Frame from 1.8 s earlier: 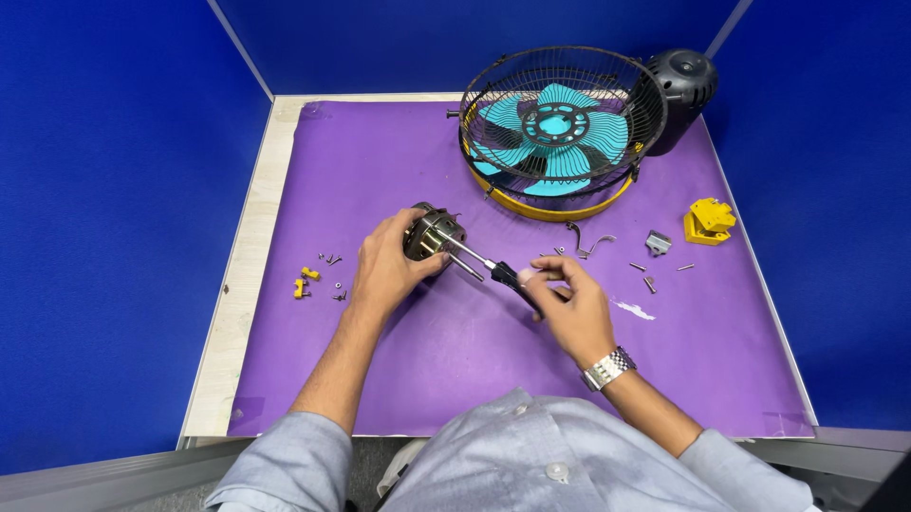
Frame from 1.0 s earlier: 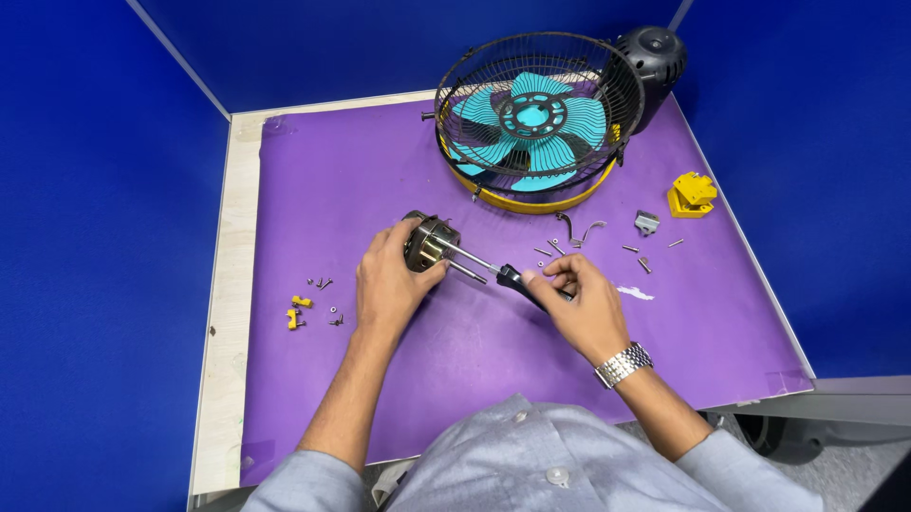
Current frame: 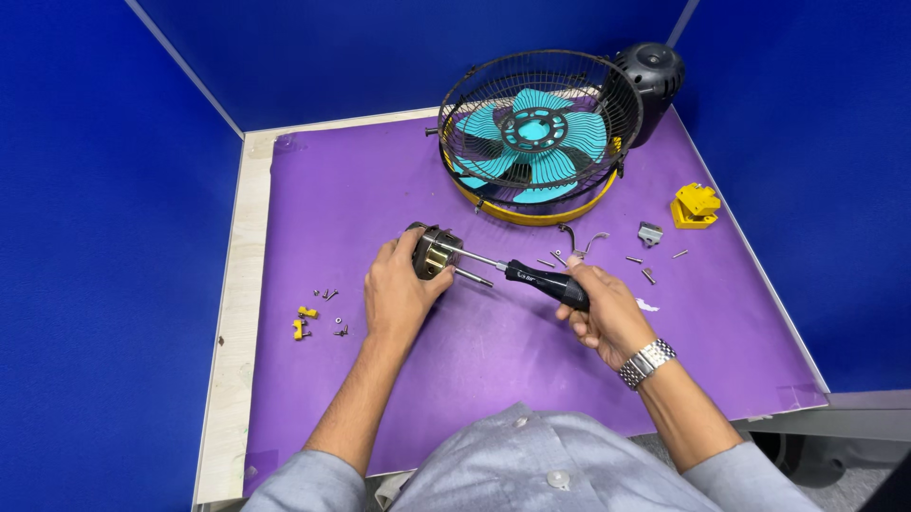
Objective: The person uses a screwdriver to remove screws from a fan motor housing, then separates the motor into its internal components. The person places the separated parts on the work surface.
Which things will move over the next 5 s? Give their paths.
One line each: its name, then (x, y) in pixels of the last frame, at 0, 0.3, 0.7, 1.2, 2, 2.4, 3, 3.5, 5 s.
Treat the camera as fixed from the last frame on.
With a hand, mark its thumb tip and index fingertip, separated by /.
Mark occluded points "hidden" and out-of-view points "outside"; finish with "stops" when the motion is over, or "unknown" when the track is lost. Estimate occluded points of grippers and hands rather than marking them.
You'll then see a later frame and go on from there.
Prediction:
right hand: (571, 259)/(562, 278) (567, 277)/(572, 257) (567, 277)/(573, 252) (569, 270)/(572, 253) (570, 255)/(565, 261) (571, 254)/(563, 260) (572, 274)/(577, 238) (591, 243)/(581, 238) (583, 250)/(560, 251)

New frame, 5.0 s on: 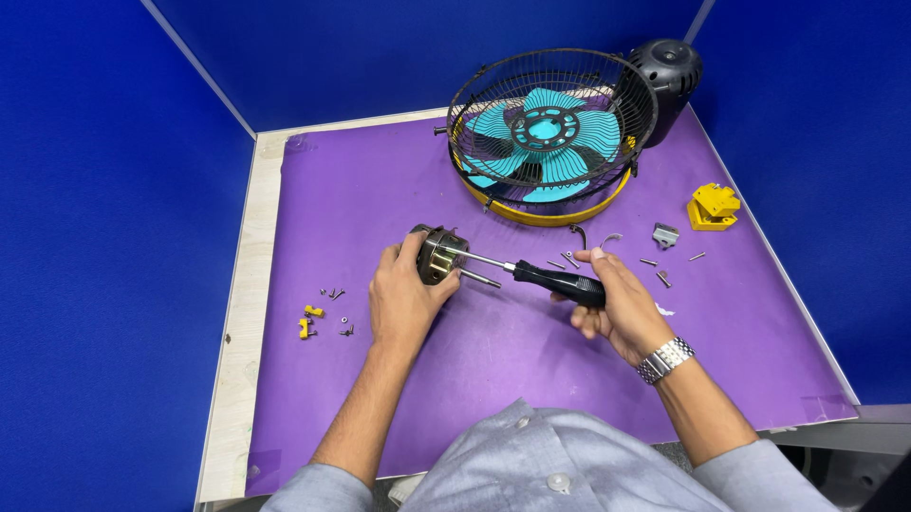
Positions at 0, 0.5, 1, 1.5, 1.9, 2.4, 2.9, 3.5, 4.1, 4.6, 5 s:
left hand: (456, 274)/(423, 235) (457, 276)/(423, 235) (453, 277)/(419, 236) (457, 273)/(423, 232) (412, 240)/(416, 232) stops
right hand: (593, 253)/(570, 254) (587, 254)/(565, 263) (581, 269)/(566, 269) (574, 277)/(574, 260) (583, 264)/(570, 276) (577, 275)/(570, 281) (577, 275)/(569, 279) (581, 282)/(578, 261) (576, 282)/(574, 259) (579, 274)/(569, 269) (579, 293)/(578, 263)

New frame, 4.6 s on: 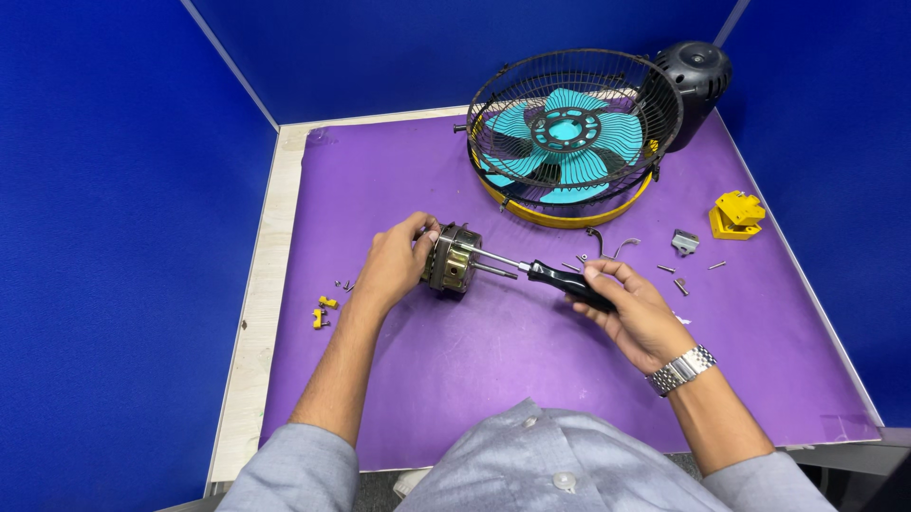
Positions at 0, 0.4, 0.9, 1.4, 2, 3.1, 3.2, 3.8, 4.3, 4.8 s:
right hand: (595, 275)/(585, 270) (594, 294)/(595, 264) (598, 295)/(597, 267) (587, 275)/(570, 278) (597, 282)/(603, 259) (592, 283)/(608, 239) (592, 281)/(606, 243) (590, 266)/(573, 272) (597, 272)/(609, 251) (588, 274)/(588, 263)

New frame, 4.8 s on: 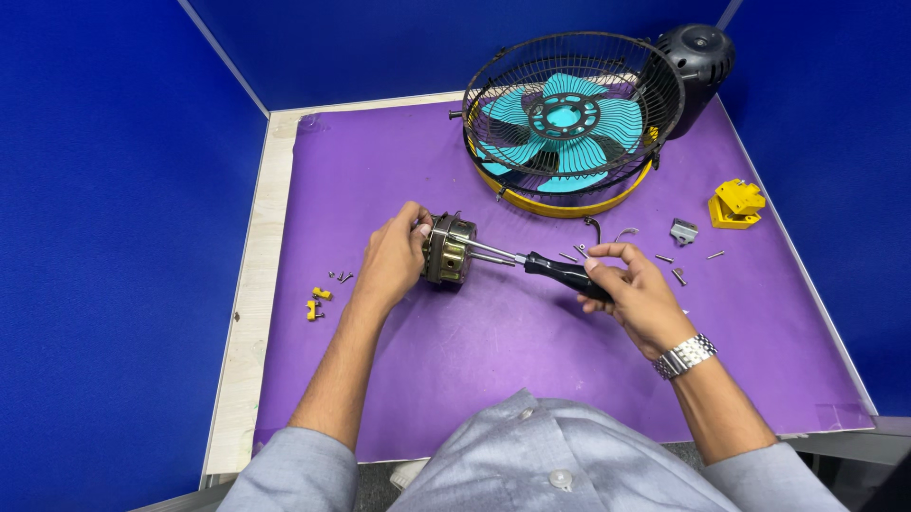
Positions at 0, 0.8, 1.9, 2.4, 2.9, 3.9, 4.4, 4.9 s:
black-handled screwdriver: (537, 263) (543, 269) (593, 271) (706, 279) (669, 280) (610, 307) (601, 302) (598, 303)
long motor housing screw: hidden hidden (498, 219) (638, 221) (601, 227) (614, 290) stops
left hand: (423, 224)/(423, 223) (421, 225)/(421, 225) (480, 207)/(488, 211) (598, 254)/(594, 256) (593, 276)/(601, 265) (478, 265)/(427, 246) (473, 259)/(421, 232) (470, 253)/(416, 225)
right hand: (587, 265)/(587, 254) (583, 288)/(582, 274) (644, 291)/(638, 279) (756, 309)/(752, 300) (713, 305)/(711, 295) (642, 333)/(625, 316) (634, 327)/(617, 308) (631, 327)/(617, 308)

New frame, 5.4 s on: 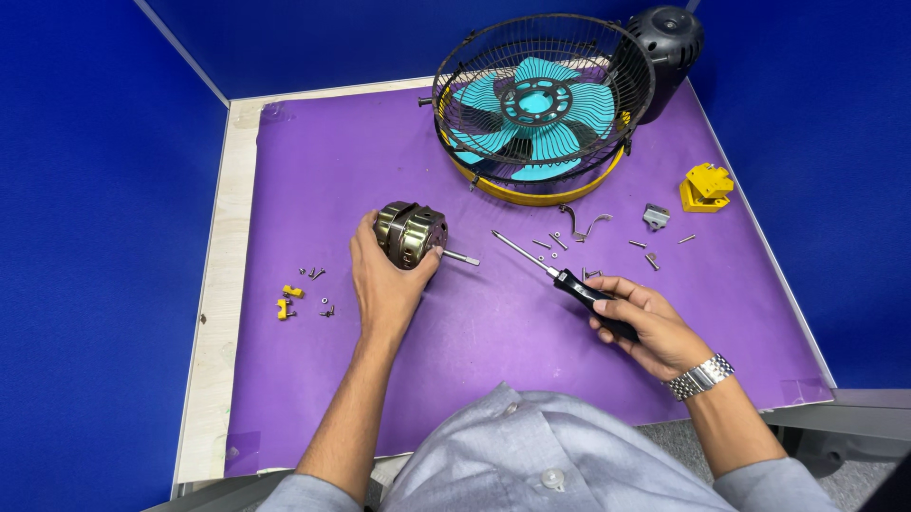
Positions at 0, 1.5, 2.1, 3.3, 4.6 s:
black-handled screwdriver: (567, 282) (486, 272) (480, 272) (492, 251) (493, 248)
left hand: (437, 248)/(371, 209) (429, 249)/(390, 220) stops
right hand: (598, 304)/(583, 285) (522, 284)/(502, 281) (513, 283)/(507, 295) (530, 279)/(537, 253) (552, 237)/(545, 250)

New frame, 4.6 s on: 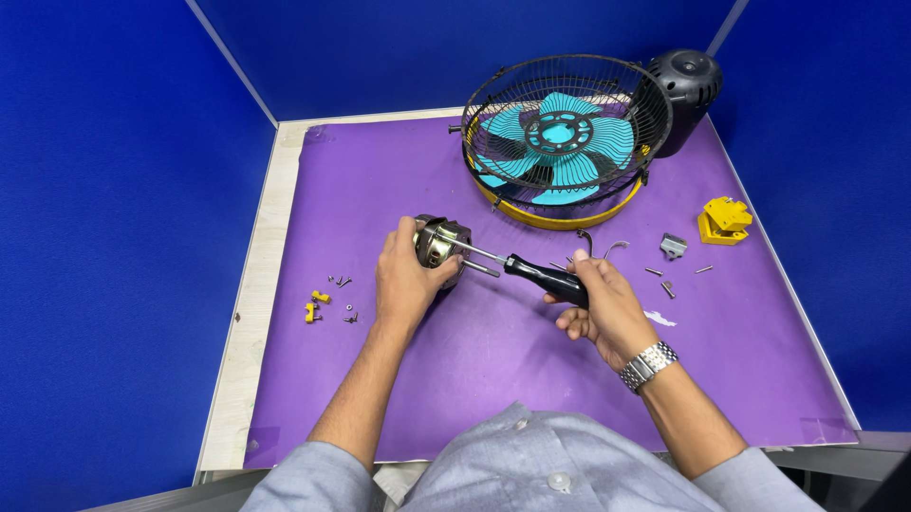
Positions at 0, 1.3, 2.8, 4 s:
right hand: (574, 257)/(567, 270) (575, 269)/(576, 268) (578, 272)/(586, 250) (565, 266)/(575, 247)

